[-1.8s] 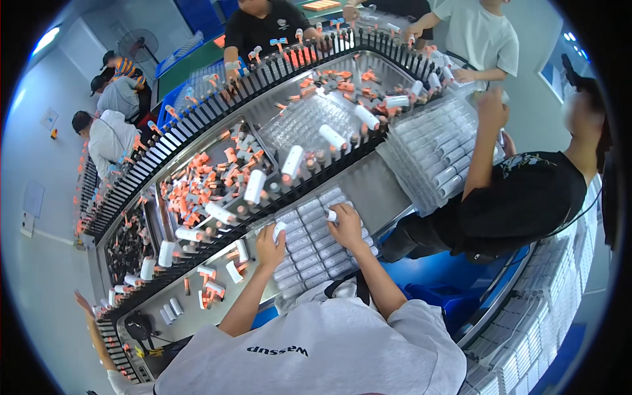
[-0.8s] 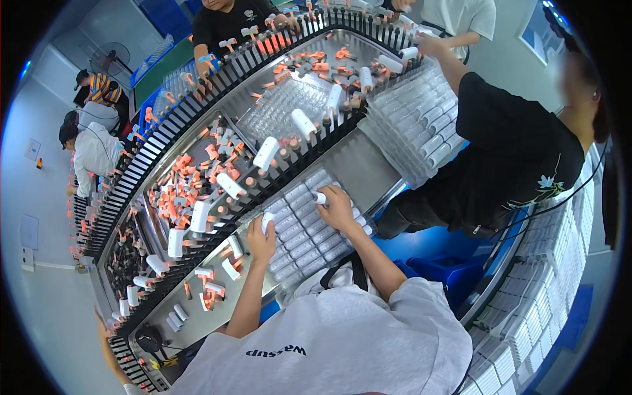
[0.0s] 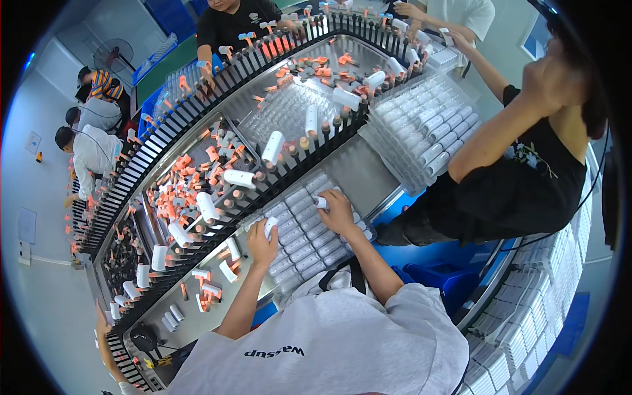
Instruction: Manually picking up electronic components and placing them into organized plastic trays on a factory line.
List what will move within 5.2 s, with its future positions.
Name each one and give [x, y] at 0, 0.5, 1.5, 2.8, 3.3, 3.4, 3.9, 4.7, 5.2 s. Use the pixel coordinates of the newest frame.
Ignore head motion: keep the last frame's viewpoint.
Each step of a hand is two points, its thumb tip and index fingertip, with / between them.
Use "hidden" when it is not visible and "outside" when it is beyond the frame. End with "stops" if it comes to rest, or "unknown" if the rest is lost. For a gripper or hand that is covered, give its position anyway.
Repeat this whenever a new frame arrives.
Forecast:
white plastic casing: [321, 201] [322, 202] [320, 200] [309, 210] [315, 209] [317, 211] [317, 206] [317, 204] [315, 208]
left hand: [274, 227]/[266, 220] [273, 226]/[266, 219] [272, 225]/[263, 219] [262, 235]/[254, 228] [273, 231]/[265, 223] [274, 233]/[266, 225] [270, 221]/[262, 218] stops
right hand: [320, 207]/[320, 198] [321, 206]/[320, 198] [319, 206]/[318, 196] [306, 219]/[305, 205] [317, 218]/[314, 203] [318, 219]/[315, 204] [319, 212]/[317, 193] [317, 209]/[315, 191] [316, 214]/[314, 200]

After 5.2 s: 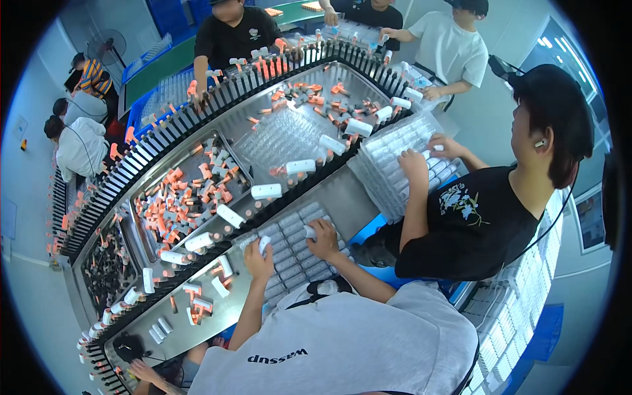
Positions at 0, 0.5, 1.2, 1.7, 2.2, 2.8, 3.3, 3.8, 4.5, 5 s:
white plastic casing: [264, 244] [266, 244] [267, 242] [276, 254] [276, 245] stops
left hand: [269, 245]/[260, 239] [270, 245]/[261, 239] [272, 243]/[262, 236] [280, 257]/[271, 247] [279, 322]/[277, 323] [262, 319]/[261, 317] [275, 253]/[269, 243] [284, 252]/[278, 243] stops
right hand: [311, 237]/[310, 224] [311, 237]/[311, 226] [311, 236]/[312, 223] [304, 253]/[304, 237] [360, 292]/[361, 292] [341, 298]/[341, 297] [305, 251]/[304, 241] [300, 246]/[302, 234] stops

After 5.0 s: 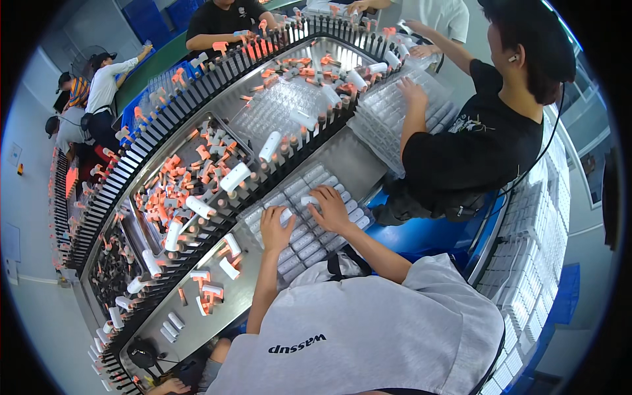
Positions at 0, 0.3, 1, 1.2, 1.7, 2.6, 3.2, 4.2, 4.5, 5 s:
white plastic casing: [285, 215] [285, 215] [285, 214] [285, 216] [286, 216] [286, 215] [286, 215] [288, 218] [302, 210] [288, 214]
white plastic casing: [309, 200] [309, 200] [308, 199] [308, 200] [309, 200] [309, 200] [309, 199] [259, 157] [252, 167] [329, 207]
left hand: [293, 217]/[285, 209] [293, 217]/[286, 209] [292, 216]/[284, 208] [292, 217]/[284, 209] [294, 218]/[286, 210] [293, 217]/[286, 209] [292, 219]/[285, 209] [289, 230]/[279, 221] [302, 224]/[294, 212] [291, 221]/[285, 210]
right hand: [310, 206]/[310, 194] [310, 207]/[311, 193] [309, 205]/[310, 193] [309, 206]/[310, 194] [311, 207]/[312, 195] [310, 206]/[311, 193] [311, 204]/[311, 193] [251, 167]/[248, 154] [246, 189]/[242, 161] [323, 211]/[321, 197]

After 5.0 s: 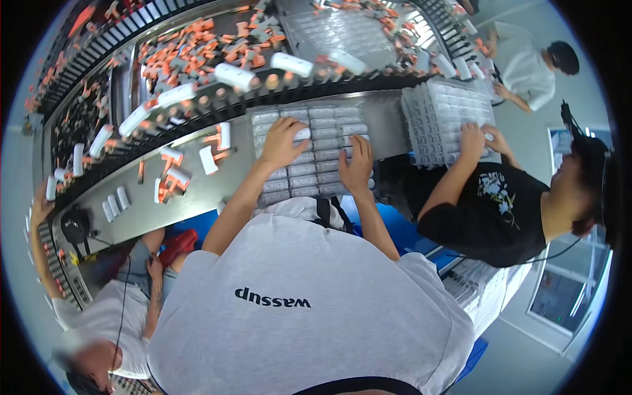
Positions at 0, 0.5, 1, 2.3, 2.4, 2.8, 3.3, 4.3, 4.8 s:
white plastic casing: [348, 151] [347, 131] [348, 132] [343, 130] [345, 131] [346, 131] [372, 120] [380, 59] [309, 60]
right hand: [344, 152]/[351, 137] [344, 139]/[353, 124] [345, 141]/[355, 128] [343, 139]/[351, 124] [345, 141]/[352, 126] [346, 141]/[353, 126] [371, 130]/[379, 119] [377, 65]/[383, 50] [311, 70]/[315, 67]

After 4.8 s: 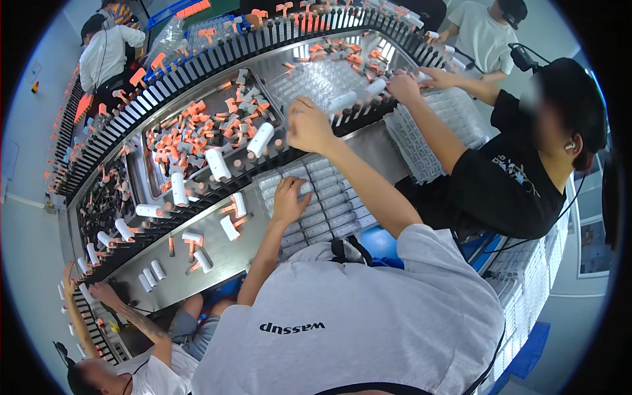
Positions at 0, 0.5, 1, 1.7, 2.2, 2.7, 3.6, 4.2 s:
white plastic casing: [293, 122] [253, 142] [208, 167] [208, 167] [208, 167] hidden hidden hidden
right hand: [293, 133]/[297, 130] [265, 184]/[258, 159] [342, 190]/[343, 179] [343, 182]/[343, 172] [333, 189]/[337, 175] stops

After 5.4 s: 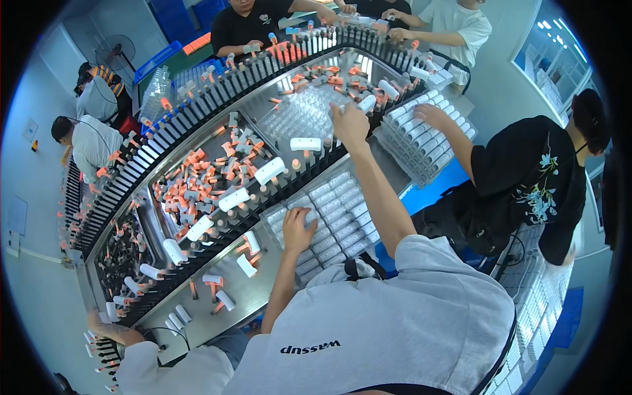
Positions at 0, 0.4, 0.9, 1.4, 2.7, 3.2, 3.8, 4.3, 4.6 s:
white plastic casing: [310, 216] [317, 206] [314, 205] [319, 194] [252, 181] [223, 213] [178, 255] stops
white plastic casing: [341, 110] [298, 132] [319, 231] [361, 198] [359, 201] [357, 202] [382, 211] [385, 226] [382, 230]
left hand: [315, 222]/[309, 211] [318, 216]/[312, 205] [317, 219]/[312, 206] [320, 201]/[312, 191] [254, 189]/[238, 185] [245, 218]/[231, 209] [375, 228]/[375, 211] [370, 227]/[368, 211] [372, 228]/[365, 212]
right hand: [330, 105]/[343, 116] [295, 142]/[305, 120] [312, 232]/[309, 222] [353, 211]/[354, 196] [354, 205]/[357, 196] [353, 199]/[356, 200] [384, 199]/[386, 204] [376, 233]/[385, 221] [373, 237]/[385, 225]

